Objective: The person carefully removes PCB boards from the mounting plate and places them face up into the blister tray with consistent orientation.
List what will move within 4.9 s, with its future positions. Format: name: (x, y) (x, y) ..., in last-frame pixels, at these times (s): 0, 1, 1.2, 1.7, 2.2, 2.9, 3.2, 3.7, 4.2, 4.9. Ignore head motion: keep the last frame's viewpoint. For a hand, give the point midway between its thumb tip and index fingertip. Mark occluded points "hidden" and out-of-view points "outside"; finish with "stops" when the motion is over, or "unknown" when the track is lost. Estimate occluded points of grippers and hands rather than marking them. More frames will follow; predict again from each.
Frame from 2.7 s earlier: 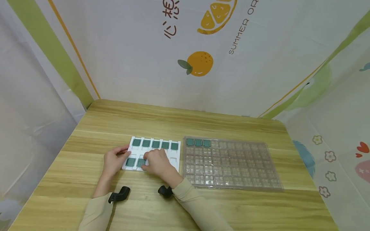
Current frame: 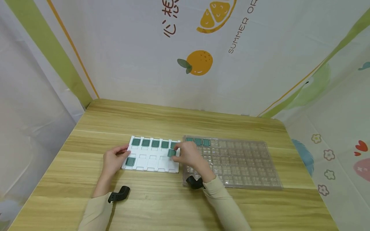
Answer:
green square PCB board: (172, 153) (188, 149) stops
right hand: (170, 155) (186, 151) (188, 151) (188, 150) (188, 150) (185, 149) (182, 149) (171, 151) (161, 154) (146, 159)

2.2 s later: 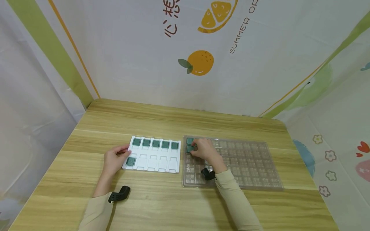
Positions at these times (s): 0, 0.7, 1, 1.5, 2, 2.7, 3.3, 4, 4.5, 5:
right hand: (188, 150) (186, 149) (183, 149) (172, 151) (161, 154) (146, 159) (134, 162) (128, 162) (130, 163) (132, 162)

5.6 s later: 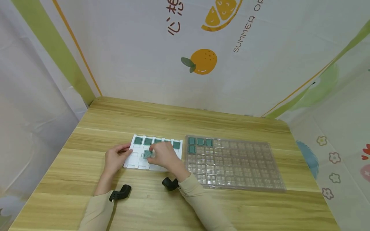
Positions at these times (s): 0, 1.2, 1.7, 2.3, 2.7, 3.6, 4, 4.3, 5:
green square PCB board: (148, 155) (171, 152) (182, 151) (194, 150) (198, 150) (201, 149) stops
right hand: (146, 155) (169, 153) (180, 152) (191, 152) (195, 151) (199, 150) (198, 149) (193, 148) (179, 146)

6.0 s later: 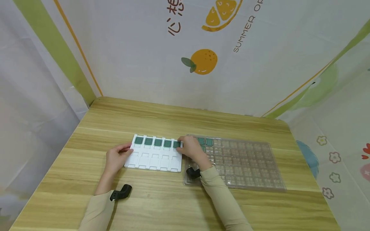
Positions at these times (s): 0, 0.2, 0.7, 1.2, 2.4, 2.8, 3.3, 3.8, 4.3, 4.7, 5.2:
green square PCB board: (177, 144) (177, 144) (179, 143) (186, 144) (206, 147) (210, 149) stops
right hand: (174, 145) (174, 146) (176, 145) (182, 145) (203, 148) (207, 150) (208, 150) (208, 150) (203, 148) (193, 146) (183, 146)

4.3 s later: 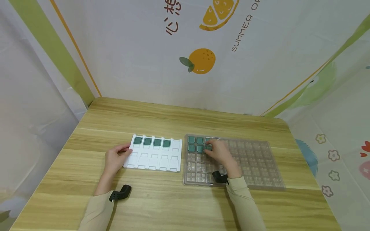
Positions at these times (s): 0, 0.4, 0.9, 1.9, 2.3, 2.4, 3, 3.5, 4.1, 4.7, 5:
green square PCB board: (166, 143) (166, 143) (166, 143) (166, 143) (167, 143) (167, 143) (166, 143) (166, 143) (172, 143) (180, 145) (186, 146)
right hand: (202, 148) (192, 146) (182, 145) (168, 143) (164, 143) (164, 143) (163, 143) (164, 143) (169, 144) (177, 146) (182, 148)

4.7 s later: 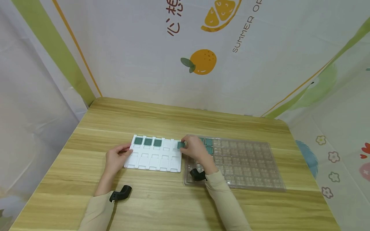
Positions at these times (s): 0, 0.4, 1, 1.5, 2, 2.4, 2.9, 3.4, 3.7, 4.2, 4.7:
green square PCB board: (181, 145) (186, 146) (192, 152) (192, 156) (192, 156) (192, 157) hidden hidden hidden hidden (193, 156)
right hand: (178, 146) (182, 148) (188, 154) (189, 157) (189, 157) (188, 157) (181, 150) (176, 147) (172, 146) (163, 142) (156, 143)

